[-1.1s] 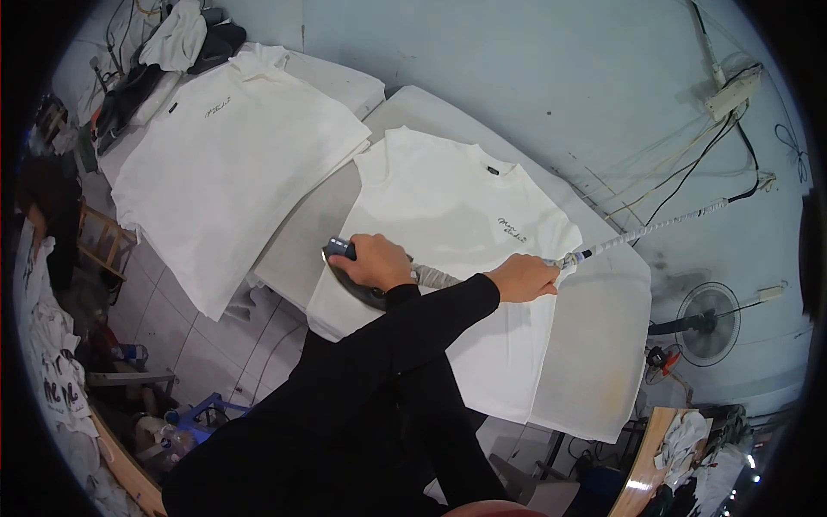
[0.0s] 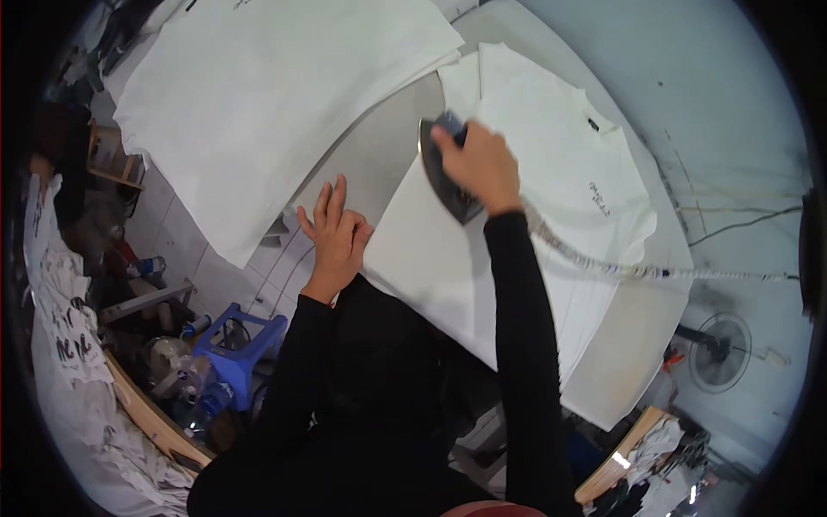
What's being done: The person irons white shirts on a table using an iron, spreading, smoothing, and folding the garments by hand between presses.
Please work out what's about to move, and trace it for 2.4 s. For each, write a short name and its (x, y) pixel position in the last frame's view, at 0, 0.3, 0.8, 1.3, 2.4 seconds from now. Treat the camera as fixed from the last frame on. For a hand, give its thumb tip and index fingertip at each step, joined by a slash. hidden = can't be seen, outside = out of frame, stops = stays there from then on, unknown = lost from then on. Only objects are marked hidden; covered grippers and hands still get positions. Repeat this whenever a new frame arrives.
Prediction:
steam iron with wrapped hose: (451, 168) (444, 214) (450, 209) (475, 223) (472, 169)
left hand: (366, 225)/(361, 229) (357, 232)/(352, 239) (355, 228)/(352, 232) (356, 228)/(350, 227) (343, 219)/(338, 220)
right hand: (436, 136)/(463, 148) (421, 197)/(444, 196) (422, 182)/(445, 188) (444, 202)/(463, 202) (450, 137)/(476, 145)

